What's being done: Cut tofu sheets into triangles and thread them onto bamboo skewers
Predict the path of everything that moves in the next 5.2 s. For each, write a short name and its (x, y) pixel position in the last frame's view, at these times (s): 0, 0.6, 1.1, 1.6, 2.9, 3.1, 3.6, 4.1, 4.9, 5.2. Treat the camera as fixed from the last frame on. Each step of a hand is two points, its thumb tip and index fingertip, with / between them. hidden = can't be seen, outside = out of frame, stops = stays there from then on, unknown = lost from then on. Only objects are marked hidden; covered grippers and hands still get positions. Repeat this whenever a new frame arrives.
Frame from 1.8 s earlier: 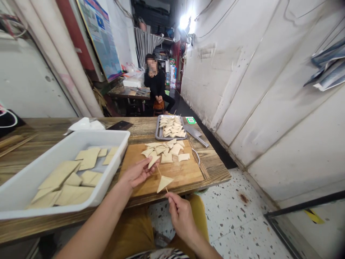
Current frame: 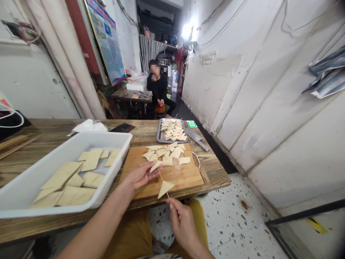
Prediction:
bamboo skewer with tofu triangle: (165, 187) (165, 187) (166, 188) (166, 186) (175, 180) (176, 181) (172, 182) (169, 184) (156, 193) (155, 193)
tofu triangle: (156, 165) (157, 166) (158, 167) (162, 167) (173, 172) (174, 172) (170, 174) (167, 175) (153, 185) (152, 185)
left hand: (156, 162)/(159, 162) (156, 163)/(159, 163) (158, 163)/(160, 164) (160, 164)/(164, 163) (159, 159)/(151, 156) (159, 159)/(151, 155) (148, 174)/(146, 168) (143, 177)/(142, 173) (142, 171)/(143, 170) (142, 170)/(143, 169)
right hand: (172, 205)/(164, 203) (172, 206)/(164, 204) (172, 205)/(164, 205) (170, 205)/(163, 203) (179, 196)/(172, 195) (179, 196)/(172, 195) (176, 198)/(169, 198) (173, 200)/(166, 200) (164, 211)/(156, 211) (164, 211)/(156, 211)

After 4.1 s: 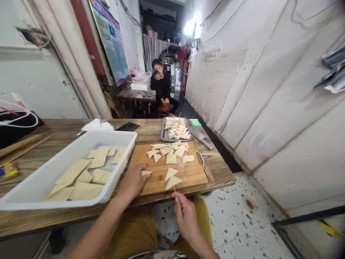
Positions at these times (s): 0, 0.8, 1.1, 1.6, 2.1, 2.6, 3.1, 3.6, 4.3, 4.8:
bamboo skewer with tofu triangle: (173, 182) (161, 190) (160, 190) (160, 190) (160, 191) (161, 192) (161, 192) (161, 193) (162, 190) (166, 185)
tofu triangle: (171, 173) (158, 182) (157, 183) (157, 183) (157, 183) (156, 184) (156, 185) (158, 184) (159, 182) (164, 176)
tofu triangle: (146, 173) (148, 170) (148, 169) (149, 170) (150, 169) (150, 170) (150, 171) (153, 172) (156, 172) (160, 168)
left hand: (148, 174)/(147, 170) (147, 169)/(148, 168) (147, 167)/(148, 167) (148, 169)/(149, 168) (148, 169)/(150, 167) (148, 169)/(150, 168) (149, 170)/(151, 168) (151, 171)/(153, 170) (154, 169)/(156, 167) (163, 176)/(165, 175)
right hand: (177, 198)/(171, 198) (169, 208)/(161, 208) (169, 208)/(161, 208) (168, 209)/(160, 208) (168, 209)/(160, 209) (168, 210)/(161, 210) (168, 210)/(160, 211) (167, 211)/(160, 212) (167, 209)/(161, 211) (171, 203)/(164, 204)

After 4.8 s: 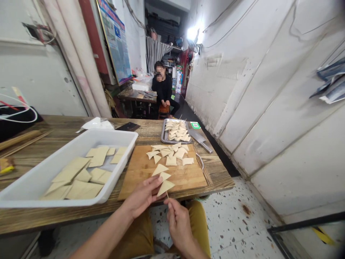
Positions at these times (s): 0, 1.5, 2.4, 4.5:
left hand: (163, 178)/(165, 176) (169, 177)/(171, 180) (160, 168)/(164, 166) unknown
right hand: (170, 204)/(163, 205) (172, 205)/(165, 209) (170, 206)/(164, 208) (210, 166)/(210, 168)

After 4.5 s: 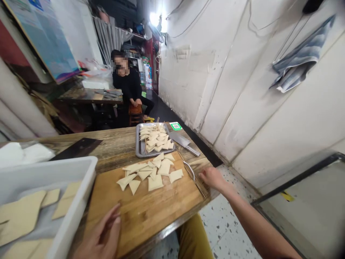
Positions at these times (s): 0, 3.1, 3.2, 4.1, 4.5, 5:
bamboo skewer: hidden hidden (168, 227) (157, 236) (145, 241) (145, 236)
tofu triangle: hidden (142, 200) (139, 204) (137, 200) (125, 204) (128, 205)

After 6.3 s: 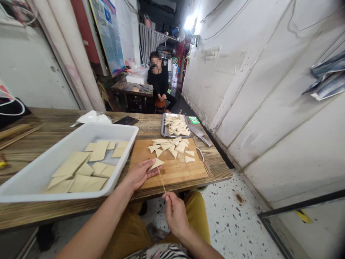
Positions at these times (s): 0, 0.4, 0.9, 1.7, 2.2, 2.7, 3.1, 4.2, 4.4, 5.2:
bamboo skewer: (162, 182) (161, 183) (163, 184) (161, 186) (167, 184) (178, 176) (180, 177) (168, 178) (166, 180) (165, 180)
tofu triangle: (157, 163) (157, 162) (160, 167) (158, 169) (167, 176) (178, 177) (180, 178) (170, 182) (167, 184) (167, 184)
left hand: (156, 162)/(158, 161) (154, 162)/(156, 160) (158, 165)/(158, 165) (156, 166)/(158, 166) (165, 173)/(167, 172) (155, 152)/(153, 146) (151, 150)/(155, 149) (155, 156)/(157, 156) (154, 157)/(156, 157) (157, 158)/(159, 159)
right hand: (167, 197)/(161, 199) (167, 200)/(160, 203) (167, 202)/(160, 203) (167, 205)/(160, 207) (171, 198)/(164, 200) (182, 190)/(176, 193) (184, 191)/(178, 194) (175, 195)/(169, 200) stops

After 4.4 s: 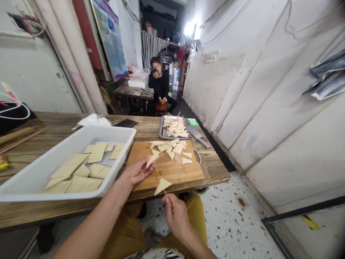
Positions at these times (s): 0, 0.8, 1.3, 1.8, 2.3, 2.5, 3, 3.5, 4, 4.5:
bamboo skewer: (161, 182) (160, 181) (161, 182) (161, 181) (162, 182) (163, 182) (167, 177) (174, 178) (172, 179) (170, 180)
tofu triangle: (162, 186) (162, 186) (162, 186) (162, 185) (163, 186) (164, 185) (168, 179) (174, 180) (172, 181) (170, 182)
tofu triangle: (152, 160) (154, 162) (157, 163) (157, 162) (159, 166) (159, 167) (165, 169) (172, 169) (170, 171) (168, 172)
left hand: (151, 158)/(153, 159) (153, 159)/(155, 161) (156, 160)/(158, 162) (155, 161)/(158, 160) (157, 165)/(159, 163) (158, 165)/(159, 164) (160, 164)/(163, 164) (162, 154)/(157, 152) (158, 162)/(153, 158) unknown
right hand: (168, 198)/(162, 203) (168, 199)/(162, 203) (168, 199)/(161, 202) (167, 199)/(160, 202) (168, 200)/(160, 203) (168, 200)/(161, 202) (172, 192)/(165, 193) (178, 192)/(172, 195) (176, 193)/(170, 197) (175, 195)/(168, 198)

